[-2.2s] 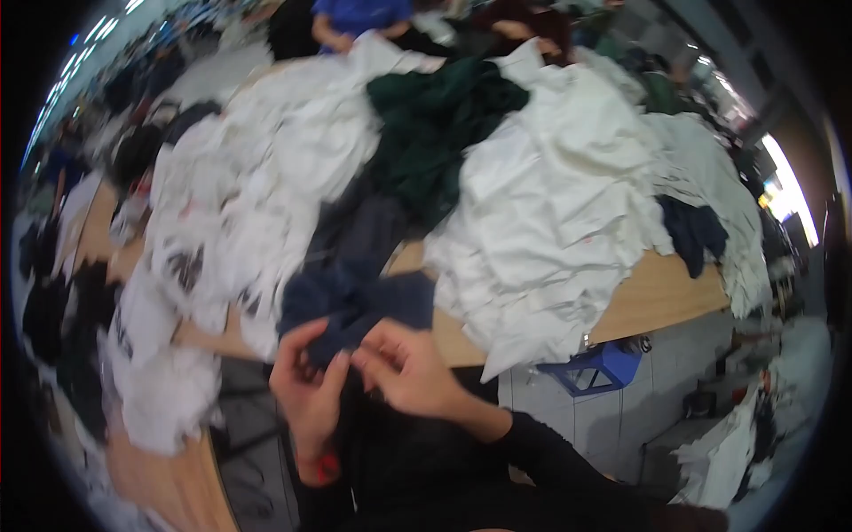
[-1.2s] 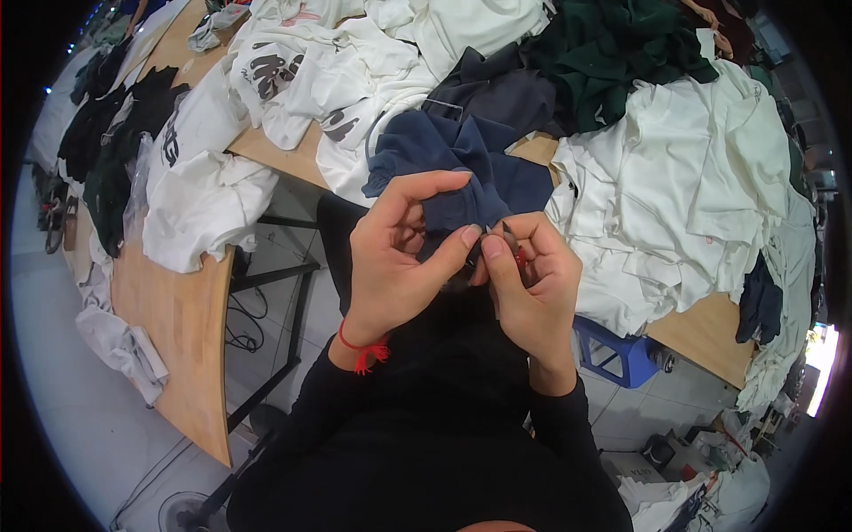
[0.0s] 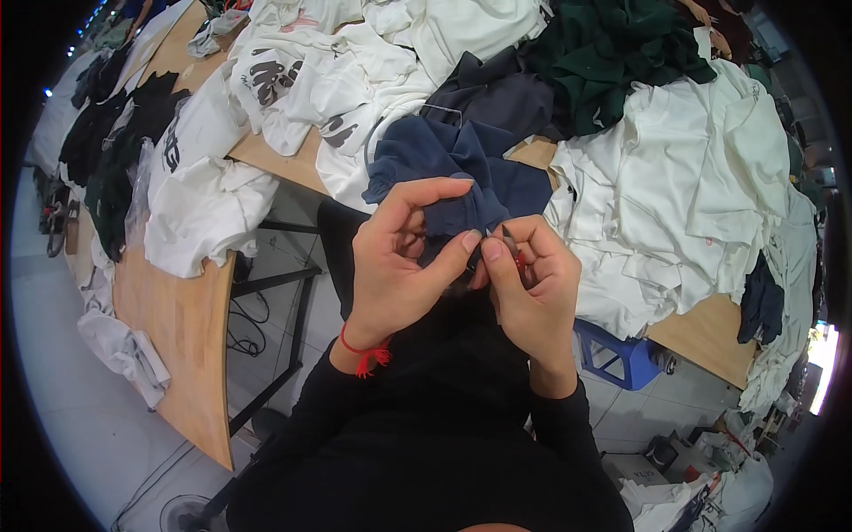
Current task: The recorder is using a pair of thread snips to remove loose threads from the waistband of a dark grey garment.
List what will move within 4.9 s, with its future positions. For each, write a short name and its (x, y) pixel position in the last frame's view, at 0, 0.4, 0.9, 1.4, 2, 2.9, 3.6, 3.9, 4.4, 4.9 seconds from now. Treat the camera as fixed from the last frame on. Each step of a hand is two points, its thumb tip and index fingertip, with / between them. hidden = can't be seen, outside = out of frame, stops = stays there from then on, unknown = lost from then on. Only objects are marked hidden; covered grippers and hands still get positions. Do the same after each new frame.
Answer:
dark blue-grey garment: (455, 173) (456, 173) (457, 173) (457, 168) (450, 169) (443, 165) (439, 178) (436, 184) (443, 168) (417, 171)
red-handled thread snips: (514, 254) (515, 257) (517, 259) (517, 270) (489, 245) (504, 256) (549, 203) (535, 242) hidden hidden
left hand: (467, 238)/(455, 182) (471, 237)/(459, 180) (469, 243)/(459, 186) (464, 233)/(455, 187) (461, 238)/(458, 192) (466, 233)/(457, 174) (437, 208)/(408, 151) (420, 212)/(385, 158) (409, 164)/(388, 134) (474, 228)/(481, 186)
right hand: (491, 239)/(489, 242) (491, 241)/(489, 243) (495, 242)/(492, 245) (493, 237)/(494, 224) (492, 237)/(492, 226) (479, 237)/(487, 215) (534, 188)/(540, 194) (529, 246)/(541, 230) (528, 242)/(543, 235) (497, 228)/(501, 216)

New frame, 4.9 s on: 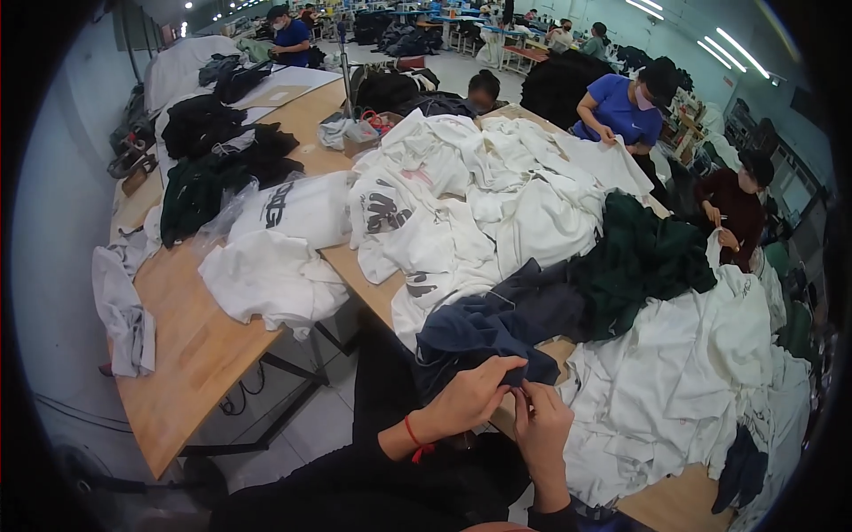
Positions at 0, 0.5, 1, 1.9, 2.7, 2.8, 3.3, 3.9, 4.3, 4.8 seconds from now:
left hand: (505, 389)/(520, 362) (497, 389)/(520, 362) (503, 393)/(522, 367) (499, 397)/(514, 354) (486, 385)/(498, 345) (485, 382)/(495, 344) (499, 384)/(511, 347) (492, 376)/(496, 340) (490, 384)/(500, 350) (488, 386)/(496, 347)
right hand: (519, 394)/(526, 386) (521, 391)/(523, 389) (519, 392)/(525, 386) (509, 399)/(515, 397) (551, 378)/(553, 370) (553, 378)/(555, 370) (518, 386)/(520, 376) (532, 380)/(536, 370) (513, 393)/(521, 386) (508, 391)/(513, 386)

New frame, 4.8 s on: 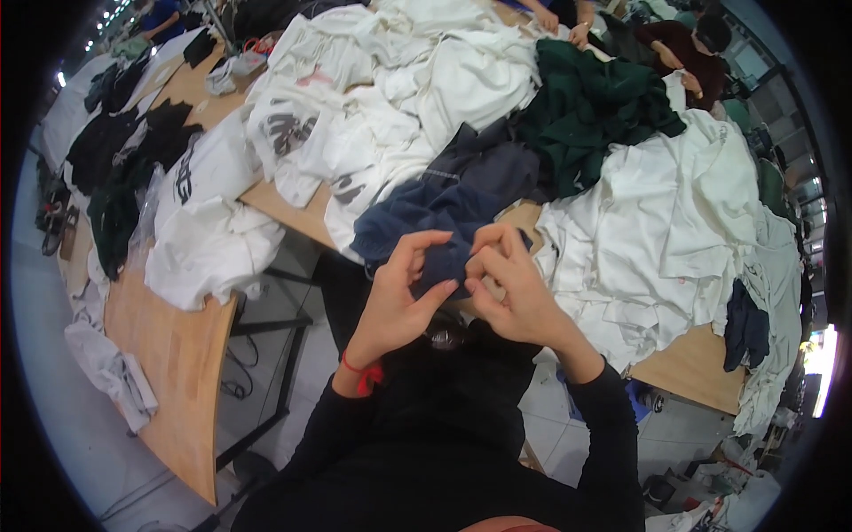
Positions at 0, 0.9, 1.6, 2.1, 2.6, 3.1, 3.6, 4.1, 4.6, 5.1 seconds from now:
dark blue-grey garment: (433, 226) (438, 229) (427, 226) (421, 231) (433, 225) (444, 230) (439, 230) (449, 231) (450, 232) (452, 238)
red-handled thread snips: (527, 298) (527, 298) (527, 298) (527, 298) (527, 298) (527, 298) (527, 298) (527, 298) (541, 284) (551, 274)
left hand: (452, 284)/(446, 236) (459, 277)/(447, 235) (461, 287)/(458, 239) (450, 283)/(444, 239) (462, 235)/(473, 216) (472, 239)/(480, 218) (475, 238)/(482, 218) (478, 238)/(485, 219) (506, 246)/(502, 232) (504, 273)/(503, 254)
right hand: (476, 284)/(480, 278) (480, 283)/(477, 265) (480, 283)/(478, 276) (469, 287)/(469, 274) (376, 393)/(358, 388) (330, 462)/(306, 449) (314, 459)/(296, 438) (286, 437)/(272, 421) (477, 358)/(470, 360) (535, 280)/(547, 276)

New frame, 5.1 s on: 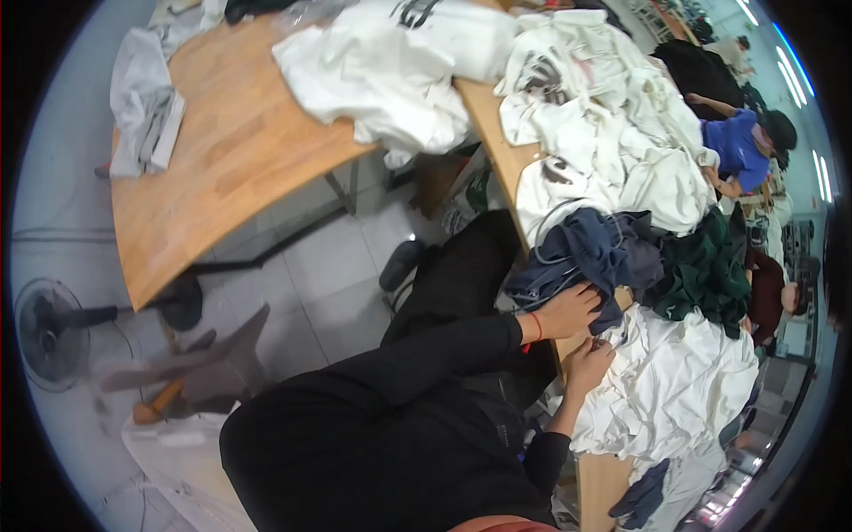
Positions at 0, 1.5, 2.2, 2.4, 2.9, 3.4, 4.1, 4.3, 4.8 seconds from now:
red-handled thread snips: (595, 346) (596, 351) (590, 355) (593, 356) (592, 358) (586, 355) (580, 353) (582, 351) (579, 359)

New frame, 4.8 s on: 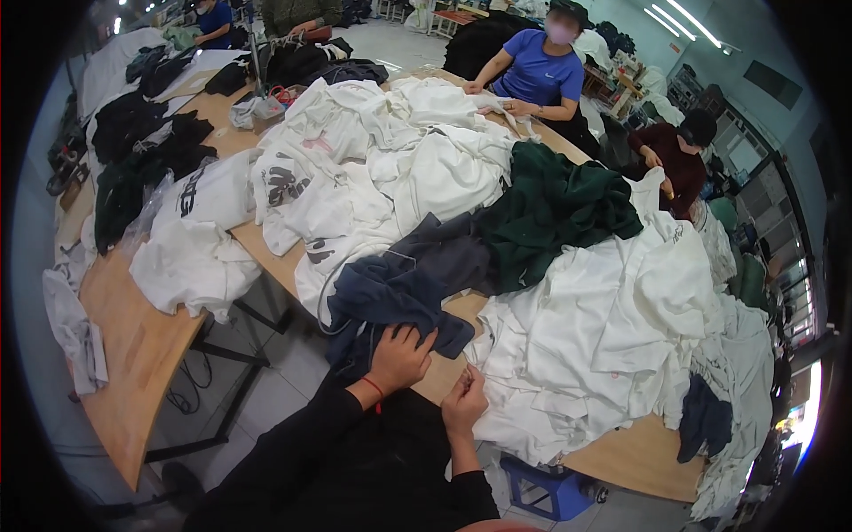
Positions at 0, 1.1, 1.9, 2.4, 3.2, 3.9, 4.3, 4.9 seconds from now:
dark blue-grey garment: (391, 306) (387, 313) (392, 327) stops
red-handled thread snips: (467, 384) (480, 408) (462, 414) (435, 410) (460, 420) (413, 421) (415, 418) (427, 417)
left hand: (429, 353)/(433, 331) (401, 370)/(404, 324) (399, 391)/(398, 347) (400, 396)/(399, 352) (403, 398)/(401, 356) (388, 402)/(391, 353) (389, 401)/(399, 357) (390, 392)/(388, 346)
right hand: (465, 375)/(470, 365) (460, 390)/(466, 377) (452, 398)/(459, 394) (416, 399)/(433, 397) (435, 398)/(455, 395) (415, 401)/(411, 392) (417, 395)/(417, 391) (413, 417)/(412, 411)

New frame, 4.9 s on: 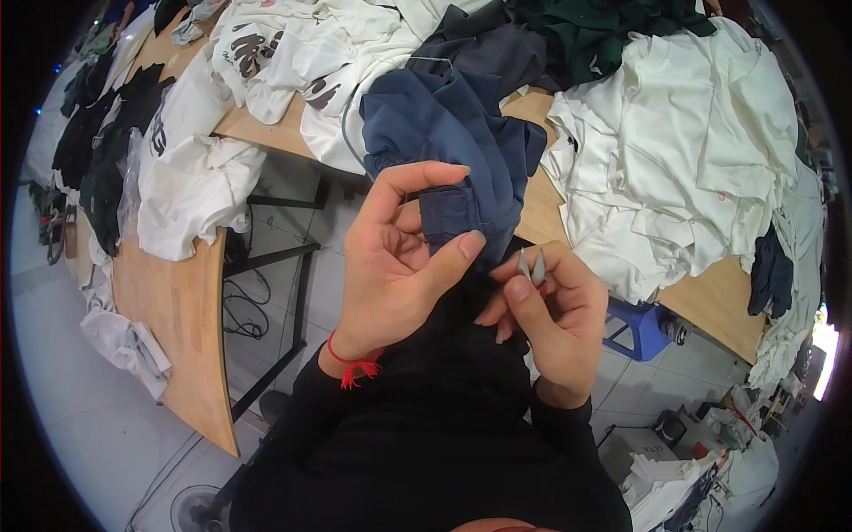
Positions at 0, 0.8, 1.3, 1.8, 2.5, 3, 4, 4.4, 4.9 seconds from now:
right hand: (517, 278)/(511, 267) (498, 265)/(489, 265) (496, 267)/(488, 268) (497, 262)/(487, 266) (493, 270)/(490, 274) (497, 263)/(489, 273) (493, 267)/(494, 271) stops

